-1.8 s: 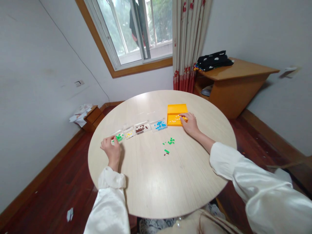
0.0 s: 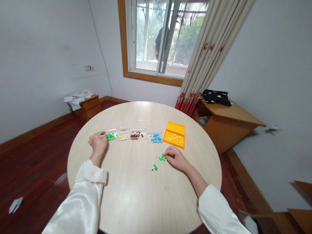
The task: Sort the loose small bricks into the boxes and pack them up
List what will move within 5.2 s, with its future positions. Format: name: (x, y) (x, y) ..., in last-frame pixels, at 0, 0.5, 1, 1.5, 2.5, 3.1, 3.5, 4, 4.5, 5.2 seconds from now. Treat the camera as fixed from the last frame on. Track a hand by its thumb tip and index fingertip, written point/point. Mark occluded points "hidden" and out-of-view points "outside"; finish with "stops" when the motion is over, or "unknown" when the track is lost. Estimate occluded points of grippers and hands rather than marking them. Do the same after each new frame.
left hand: (105, 135)/(105, 133) (120, 134)/(121, 133) (154, 156)/(157, 156) (154, 157)/(156, 160) (105, 132)/(104, 130) (119, 131)/(119, 130) (156, 151)/(157, 153) (157, 154)/(156, 156) (114, 130)/(115, 132) (106, 130)/(107, 138)
right hand: (167, 156)/(164, 157) (165, 155)/(165, 157) (165, 153)/(165, 154) (180, 140)/(180, 139) (165, 155)/(161, 154) (164, 155)/(162, 155) (159, 151)/(157, 151) (156, 154)/(155, 151) (155, 176)/(154, 168) (155, 173)/(154, 170)

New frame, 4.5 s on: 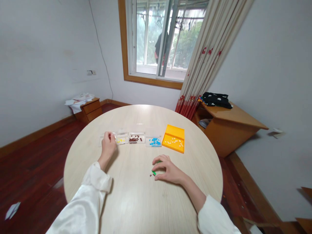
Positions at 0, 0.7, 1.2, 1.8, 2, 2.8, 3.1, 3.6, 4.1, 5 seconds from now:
small brown brick: (151, 175) (151, 175) (151, 175) (151, 175) (151, 175) (151, 175) (151, 175) (151, 175) (153, 169) (156, 160)
left hand: (112, 134)/(113, 136) (105, 134)/(105, 142) (112, 134)/(112, 142) (154, 160)/(155, 157) (156, 161)/(156, 161) (128, 138)/(128, 140) (128, 138)/(130, 137) (128, 136)/(128, 129) (138, 142)/(137, 146) (157, 160)/(154, 162)
right hand: (154, 182)/(152, 173) (153, 179)/(152, 176) (153, 173)/(154, 176) (158, 158)/(158, 159) (155, 159)/(156, 160) (152, 177)/(151, 172) (151, 177)/(150, 173) (151, 177)/(150, 177) (151, 182)/(151, 180) (155, 157)/(155, 161)

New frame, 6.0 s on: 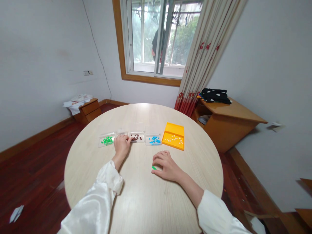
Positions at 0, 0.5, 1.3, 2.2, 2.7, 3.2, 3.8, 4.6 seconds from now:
clear box of green bricks: (107, 140) (107, 140) (107, 140) (107, 140) (107, 140) (105, 140) (104, 142) (108, 174)
long green brick: (154, 168) (153, 163) (152, 153) hidden hidden hidden hidden hidden
left hand: (132, 137)/(130, 142) (139, 143)/(137, 147) (152, 154)/(152, 155) (109, 135)/(109, 142) (109, 136)/(109, 143) (107, 136)/(105, 135) (104, 141)/(105, 137) (109, 164)/(109, 160)
right hand: (152, 173)/(154, 167) (154, 163)/(155, 164) (160, 154)/(160, 159) (161, 164)/(160, 160) (158, 163)/(159, 160) (157, 159)/(159, 158) (159, 157)/(160, 157) (159, 156)/(159, 157)

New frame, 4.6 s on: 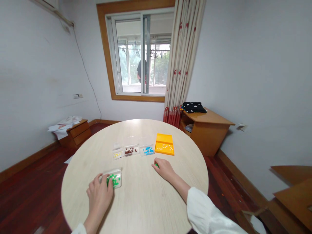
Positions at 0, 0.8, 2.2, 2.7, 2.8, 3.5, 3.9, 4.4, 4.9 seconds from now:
clear box of green bricks: (112, 179) (138, 165) (141, 159) (140, 154) (139, 153) (139, 149) stops
clear box of brown bricks: (132, 150) (132, 150) (132, 150) (131, 147) (130, 146) (130, 142) stops
clear box of blue bricks: (148, 150) (148, 150) (148, 150) (148, 145) (148, 144) (148, 142) stops
bunch of small green bricks: (157, 165) (153, 161) hidden hidden hidden hidden hidden (148, 150) hidden
left hand: (108, 179)/(108, 176) (140, 166)/(133, 164) (143, 163)/(139, 157) (141, 158)/(138, 153) (141, 157)/(137, 152) (140, 152)/(137, 147) (140, 151)/(137, 147) (140, 151)/(137, 147) (138, 153)/(138, 148)
right hand: (154, 165)/(154, 165) (151, 161)/(151, 161) (148, 154)/(149, 153) (149, 150)/(147, 150) (149, 150)/(147, 150) (147, 147)/(147, 147) (146, 147)/(147, 148) stops

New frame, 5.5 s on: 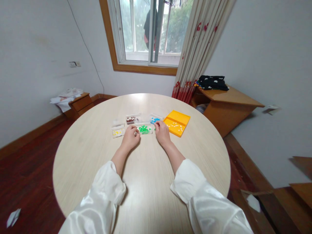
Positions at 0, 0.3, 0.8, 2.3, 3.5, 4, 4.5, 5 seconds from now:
left hand: (137, 133)/(139, 134) (141, 133)/(141, 133) (144, 133)/(145, 131) (133, 126)/(136, 127) (137, 128)/(135, 126) stops
right hand: (155, 124)/(153, 125) (150, 124)/(149, 126) (144, 128)/(143, 129) (149, 125)/(147, 125) (151, 125)/(149, 123) (149, 125)/(148, 124) (148, 127)/(147, 124) (146, 126)/(152, 116)

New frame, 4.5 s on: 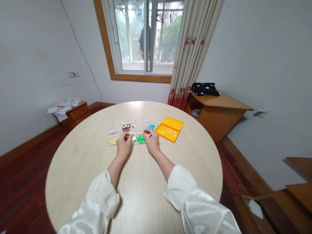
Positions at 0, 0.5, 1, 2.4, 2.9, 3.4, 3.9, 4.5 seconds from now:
left hand: (133, 135)/(131, 137) (131, 135)/(131, 136) (135, 139)/(137, 139) (142, 141)/(143, 137) (143, 141)/(145, 140) (137, 138)/(138, 139) stops
right hand: (143, 134)/(142, 131) (141, 133)/(147, 123) (148, 135)/(147, 129) (149, 139)/(148, 139) (146, 141)/(144, 142) (152, 138)/(149, 136) (153, 141)/(150, 140) (152, 141)/(150, 142)

